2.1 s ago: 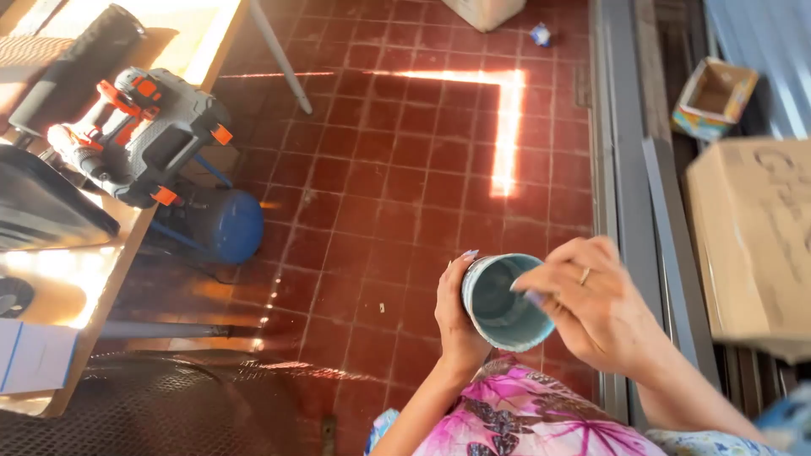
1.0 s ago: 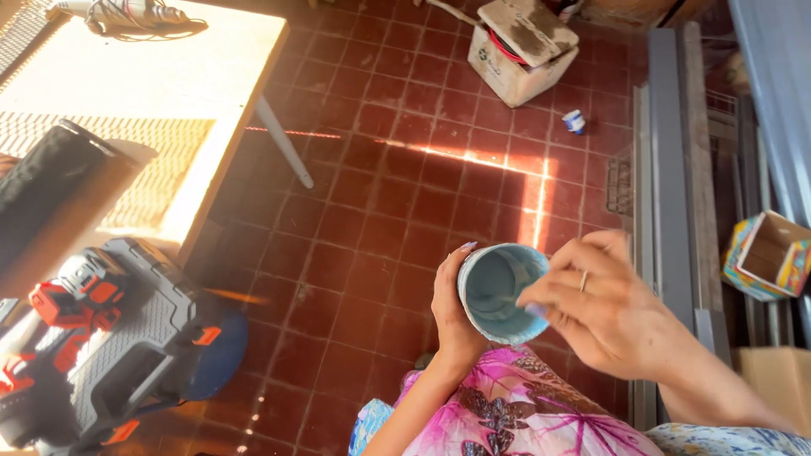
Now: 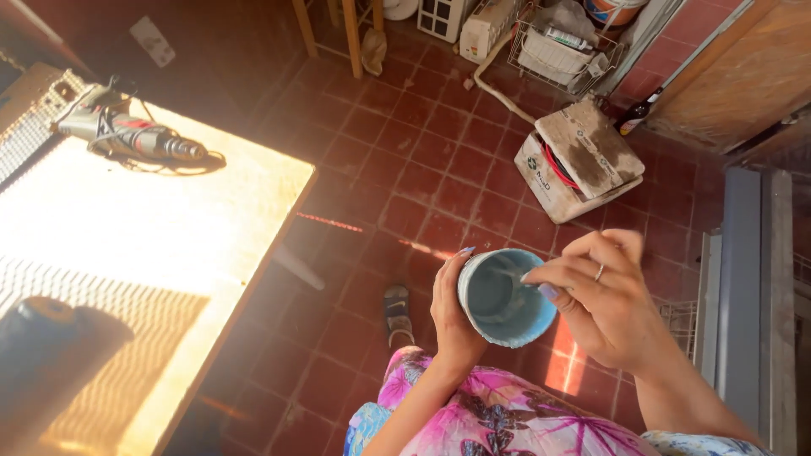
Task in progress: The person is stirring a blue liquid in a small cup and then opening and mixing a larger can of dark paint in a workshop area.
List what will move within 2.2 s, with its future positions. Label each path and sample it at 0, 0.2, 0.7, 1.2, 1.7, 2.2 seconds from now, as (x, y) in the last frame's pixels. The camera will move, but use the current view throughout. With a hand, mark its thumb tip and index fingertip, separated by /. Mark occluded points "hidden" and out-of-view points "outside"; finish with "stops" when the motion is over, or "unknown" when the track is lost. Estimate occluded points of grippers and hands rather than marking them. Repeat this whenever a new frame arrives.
plastic cup with light blue paint-coated interior: (507, 296) (475, 183) (463, 2) outside outside outside
thin stirring stick: (514, 277) (528, 168) (590, 104) outside outside outside
left hand: (501, 291)/(465, 256) (475, 198)/(441, 157) (458, 33)/outside outside outside outside
right hand: (546, 285)/(529, 283) (575, 153)/(549, 166) (721, 89)/(716, 109) outside outside outside

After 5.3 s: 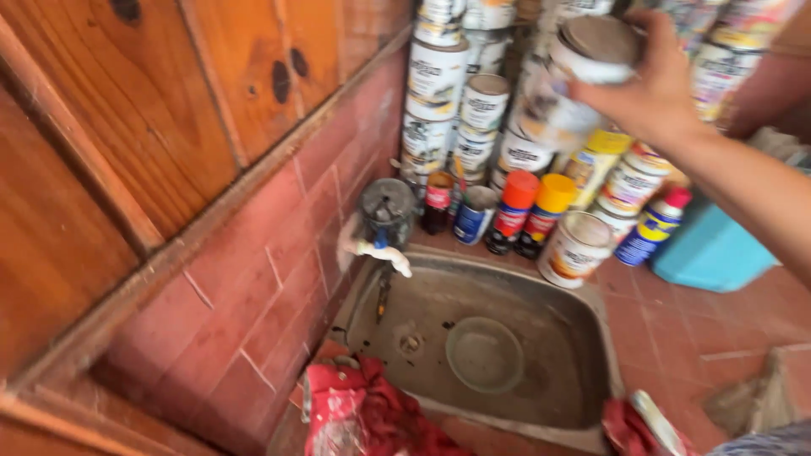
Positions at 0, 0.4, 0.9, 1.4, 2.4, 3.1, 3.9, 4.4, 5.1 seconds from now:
white-labelled can of dark paint: (573, 86) outside outside outside outside outside outside outside outside
round paint can lid with blue underside: (601, 39) outside outside outside outside outside outside outside outside
left hand: (622, 434)/(605, 423) outside/(661, 432) outside outside outside outside outside outside outside
right hand: (574, 88)/(626, 24) outside outside outside outside outside outside outside outside

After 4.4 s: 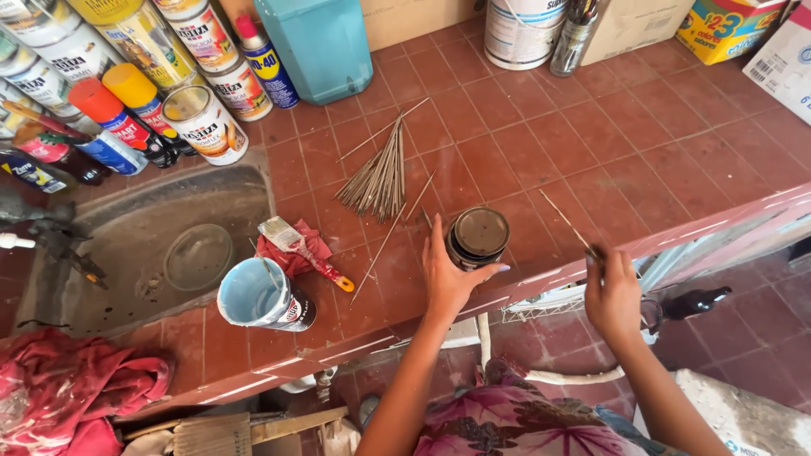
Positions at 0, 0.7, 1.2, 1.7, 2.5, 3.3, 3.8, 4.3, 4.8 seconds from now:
white-labelled can of dark paint: (475, 247) (475, 254) (461, 264) (370, 274) (278, 260) (279, 250) (271, 249) (278, 252) (278, 250)
round paint can lid with blue underside: (482, 231) (478, 201) (277, 375) (146, 417) (103, 374) (106, 364) stops
yellow-handled screwdriver: (578, 234) (559, 225) stops
left hand: (502, 276)/(436, 217) (492, 231)/(444, 161) (243, 421)/(284, 331) outside/(157, 378) (54, 406)/(128, 344) (55, 392)/(126, 335) stops
right hand: (589, 261)/(594, 247) (491, 278)/(536, 222) (442, 293)/(478, 232) (362, 316)/(384, 235) (276, 277)/(274, 249) (270, 273)/(278, 246) (259, 276)/(268, 246) (265, 279)/(271, 251) (257, 275)/(275, 220)

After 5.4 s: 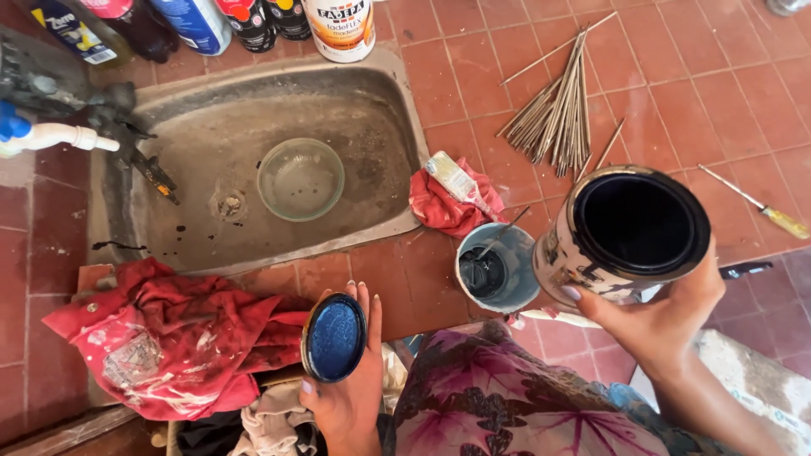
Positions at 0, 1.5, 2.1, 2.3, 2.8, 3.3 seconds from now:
white-labelled can of dark paint: (617, 241) (714, 230) (679, 229) (666, 225) (674, 225) (679, 226)
round paint can lid with blue underside: (335, 337) (723, 219) (691, 213) (676, 212) (685, 216) (692, 218)
left hand: (305, 382)/(331, 293) (722, 253)/(722, 176) (692, 214)/(641, 206) (678, 217)/(641, 206) (716, 231)/(650, 213) (711, 240)/(603, 206)
right hand: (582, 284)/(671, 211) (714, 265)/outside (711, 211)/(683, 184) (684, 215)/(665, 184) (683, 212)/(674, 181) (694, 243)/(674, 208)

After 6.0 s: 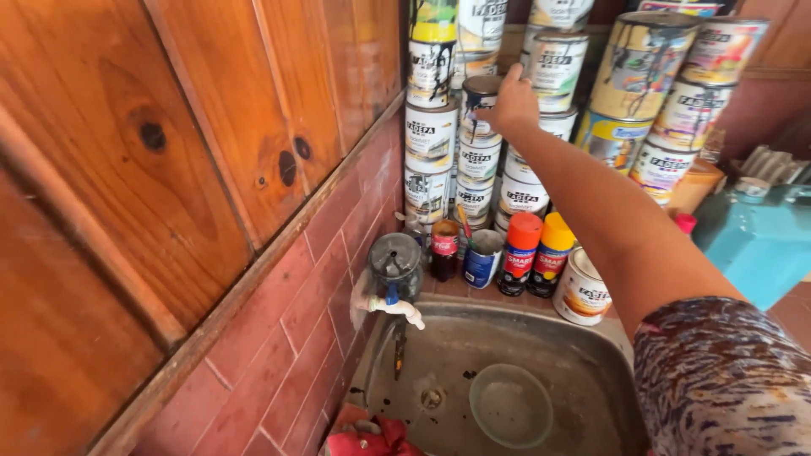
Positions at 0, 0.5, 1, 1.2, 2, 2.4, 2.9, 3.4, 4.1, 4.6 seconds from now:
right hand: (473, 113)/(516, 71) (556, 80)/(601, 76) unknown

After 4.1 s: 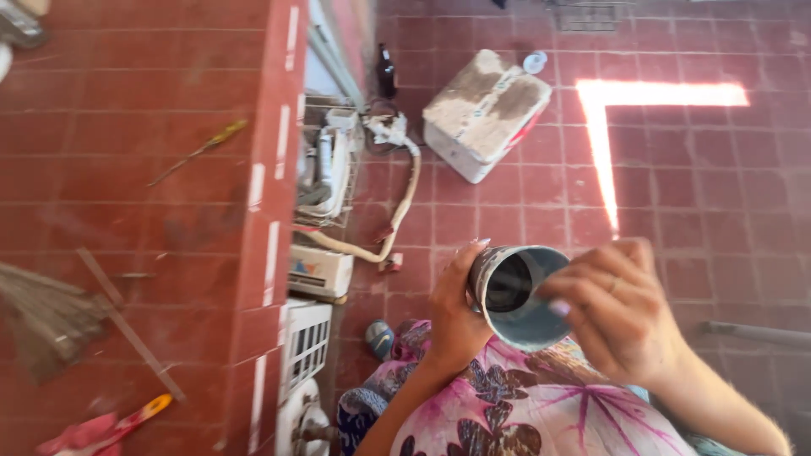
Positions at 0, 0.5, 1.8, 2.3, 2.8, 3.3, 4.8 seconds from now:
plastic cup with light blue paint-coated interior: (522, 295) (675, 236) outside outside outside outside outside
thin stirring stick: (525, 298) (669, 248) outside outside outside outside outside
left hand: (508, 291)/(480, 247) (633, 245)/(621, 195) (783, 52)/outside outside outside outside outside
right hand: (565, 295)/(547, 292) (740, 243)/(715, 242) outside outside outside outside outside

